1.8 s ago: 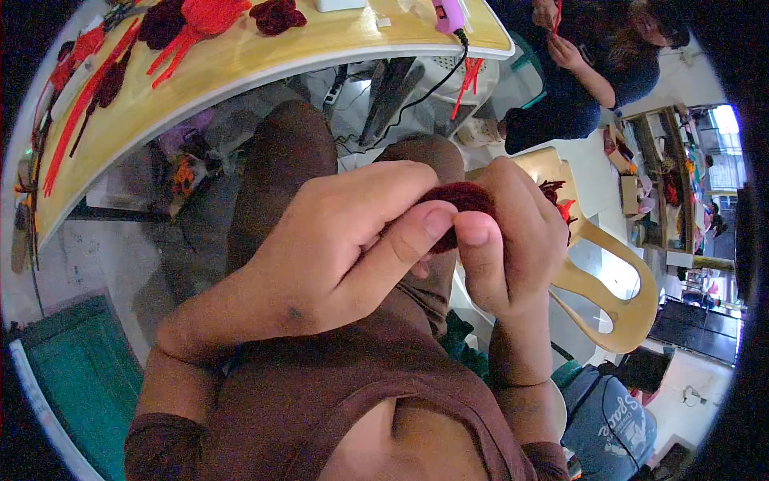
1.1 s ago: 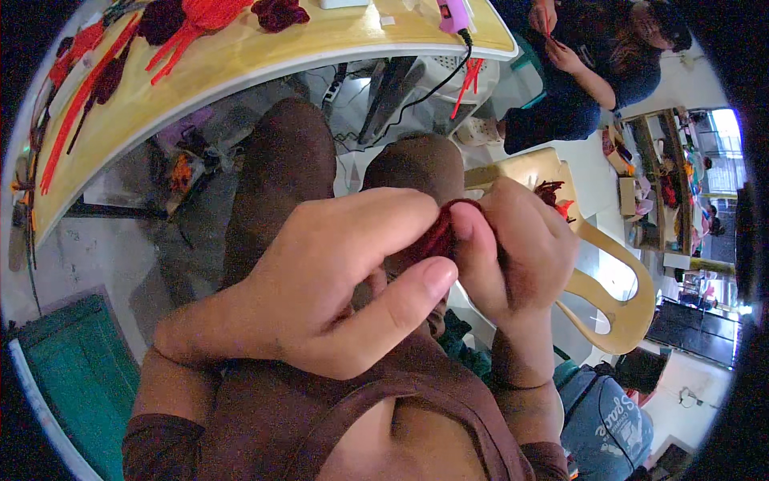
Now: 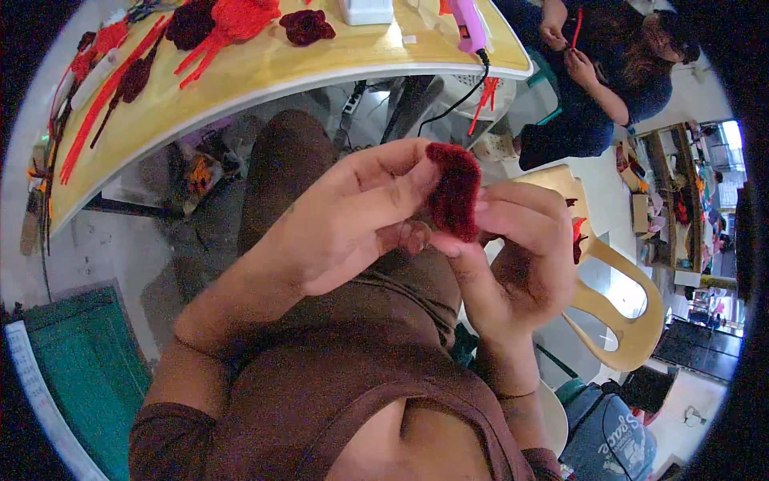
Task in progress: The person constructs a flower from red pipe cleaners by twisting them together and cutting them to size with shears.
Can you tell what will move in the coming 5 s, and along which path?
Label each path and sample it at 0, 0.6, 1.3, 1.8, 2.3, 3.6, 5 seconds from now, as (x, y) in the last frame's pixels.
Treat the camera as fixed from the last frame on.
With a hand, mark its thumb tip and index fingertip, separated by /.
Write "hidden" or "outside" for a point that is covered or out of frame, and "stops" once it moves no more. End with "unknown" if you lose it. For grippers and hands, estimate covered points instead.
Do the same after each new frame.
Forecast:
small maroon pipe-cleaner bud: (454, 191) (416, 239) (441, 249) (468, 245) (461, 259) (279, 114) (293, 43)
small maroon pipe-cleaner bud: hidden hidden hidden hidden hidden (416, 147) (357, 55)
left hand: (424, 163)/(454, 187) (432, 306)/(400, 213) (414, 287)/(419, 249) (445, 292)/(449, 252) (442, 305)/(448, 265) (285, 140)/(275, 74) (302, 74)/(275, 32)
right hand: (434, 239)/(472, 206) (434, 266)/(452, 221) (428, 313)/(456, 215) (469, 325)/(476, 208) (440, 324)/(473, 224) (354, 162)/(344, 110) (379, 84)/(379, 56)

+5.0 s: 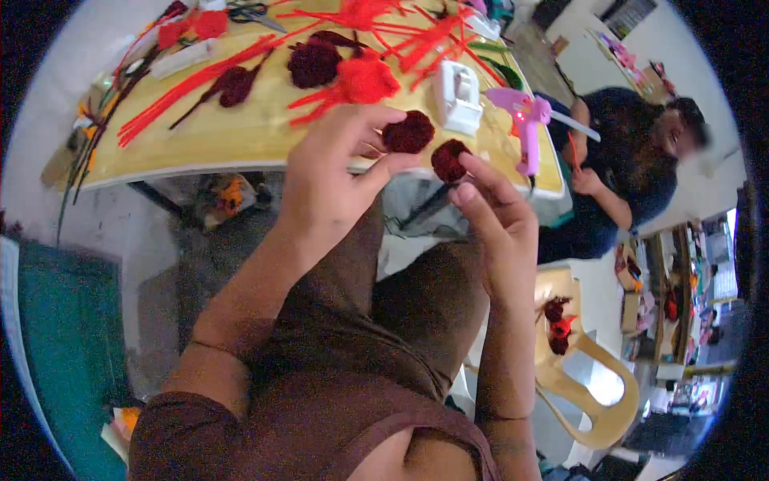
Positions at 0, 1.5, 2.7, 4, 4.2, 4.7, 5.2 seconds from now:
small maroon pipe-cleaner bud: (408, 132) (385, 137) (385, 137) (385, 137) (385, 137) (389, 142) (340, 111)
small maroon pipe-cleaner bud: (451, 160) (444, 143) stops
large maroon pipe-cleaner flower: (314, 64) (257, 35) stops
large bright red pipe-cleaner flower: (364, 82) (364, 82) (236, 47) (368, 87) (325, 46) (297, 50) (297, 50)
left hand: (418, 168)/(403, 120) (278, 53)/(261, 29) (242, 61)/(209, 42) (345, 119)/(323, 107) (294, 82)/(277, 85) (394, 167)/(397, 125) (263, 81)/(242, 61)
right hand: (463, 191)/(465, 165) (521, 237)/(516, 222) (515, 261)/(511, 252) (487, 276)/(485, 269) (442, 283)/(443, 274) (387, 314)/(391, 303) (394, 299)/(399, 294)

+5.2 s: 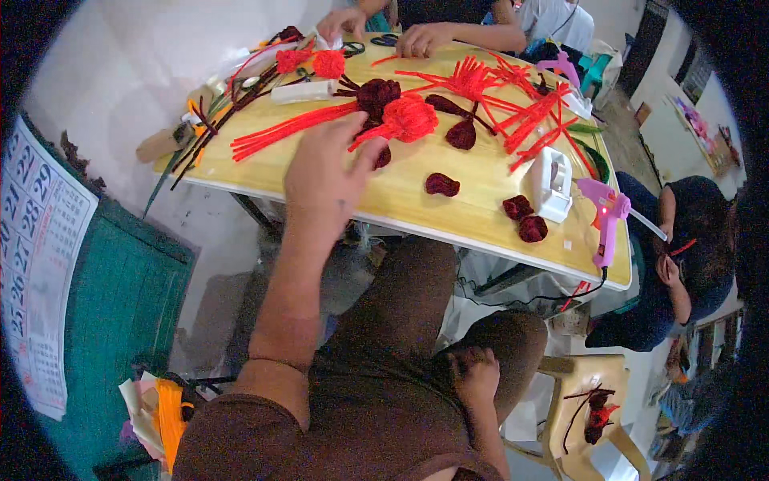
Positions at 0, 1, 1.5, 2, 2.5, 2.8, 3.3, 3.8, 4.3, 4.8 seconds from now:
large bright red pipe-cleaner flower: (408, 118) (408, 118) (408, 118) (417, 113) (432, 133) (419, 136) (425, 143) (412, 157) (402, 144) (454, 196)
left hand: (379, 142)/(360, 117) (284, 121)/(281, 112) (457, 211)/(458, 175) (423, 140)/(412, 67) (457, 164)/(404, 89) (457, 167)/(413, 90) (463, 170)/(420, 106) (443, 188)/(402, 112) (425, 188)/(390, 91) (472, 251)/(452, 148)
right hand: (454, 358)/(461, 355) (454, 359)/(462, 358) (456, 359)/(464, 357) (451, 357)/(460, 355) (454, 357)/(463, 356) (454, 357)/(460, 356) (455, 358)/(462, 356) (528, 244)/(534, 225) (526, 242)/(527, 229) (527, 250)/(527, 235)

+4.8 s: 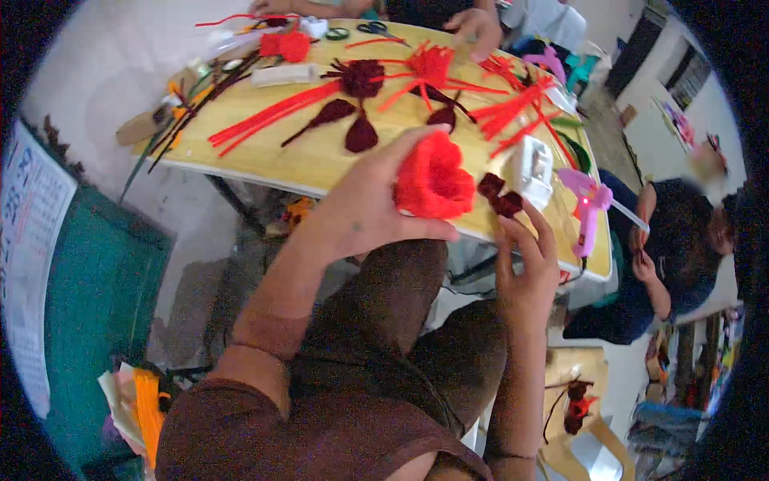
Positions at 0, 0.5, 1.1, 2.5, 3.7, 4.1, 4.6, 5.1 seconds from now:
large bright red pipe-cleaner flower: (434, 178) (416, 121) (415, 117) (418, 120) (379, 109) (376, 110) (425, 146) (444, 136)
left hand: (450, 234)/(434, 131) (430, 150)/(415, 67) (423, 142)/(407, 91) (420, 150)/(406, 88) (417, 135)/(333, 62) (416, 138)/(357, 74) (434, 178)/(407, 93) (360, 107)/(347, 89)

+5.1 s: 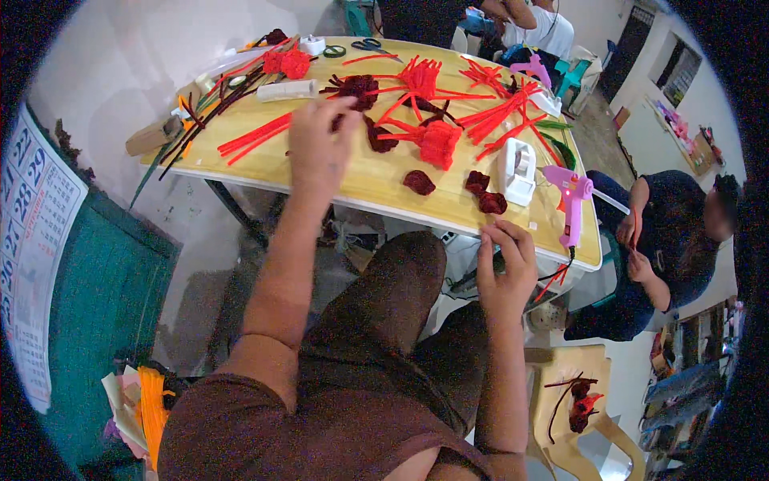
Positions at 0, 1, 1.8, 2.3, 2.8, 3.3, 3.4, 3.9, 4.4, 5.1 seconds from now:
pair of maroon pipe cleaners: (562, 392) (561, 398) (561, 385) (559, 359) (553, 349) (542, 357) (538, 353) (544, 353) (551, 370) (602, 432)
left hand: (364, 116)/(353, 100) (442, 181)/(446, 161) (534, 365)/(545, 341) (562, 347)/(568, 356) (543, 355)/(531, 376) (522, 367)/(510, 385) (518, 365)/(504, 383) (519, 364)/(503, 387) (513, 373)/(493, 389) (518, 329)/(492, 328)
right hand: (492, 239)/(494, 229) (555, 406)/(557, 409) (546, 386)/(539, 382) (522, 388)/(508, 386) (531, 384)/(537, 375) (572, 339)/(561, 325) (574, 341)/(557, 325) (570, 343)/(559, 332) (558, 366)/(558, 360) outside

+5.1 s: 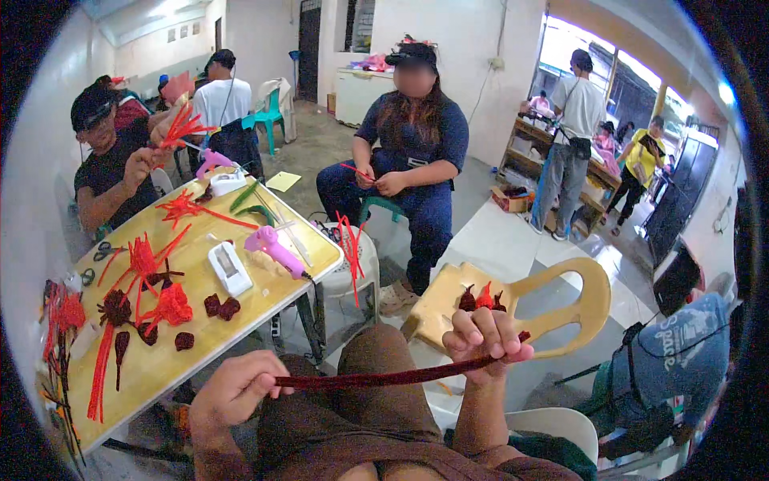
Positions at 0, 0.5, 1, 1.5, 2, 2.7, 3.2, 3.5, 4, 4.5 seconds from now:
pair of maroon pipe cleaners: (390, 378) (366, 415) (365, 381) (376, 358) (358, 361) (334, 373) (335, 381) (347, 371) (390, 383) (372, 430)
left hand: (278, 381)/(283, 388) (231, 330)/(240, 357) (328, 315)/(337, 330) (366, 321)/(363, 311) (349, 331)/(341, 331) (324, 350)/(327, 346) (329, 364)/(352, 365) (335, 352)/(343, 387) (364, 403)/(366, 425) (358, 435)/(367, 440)
right hand: (534, 353)/(514, 352) (490, 409)/(475, 407) (409, 338)/(408, 341) (371, 327)/(381, 317) (348, 336)/(353, 329) (332, 358)/(328, 343) (336, 361)/(329, 359) (366, 338)/(355, 339) (429, 331)/(416, 335) (443, 428)/(429, 426)

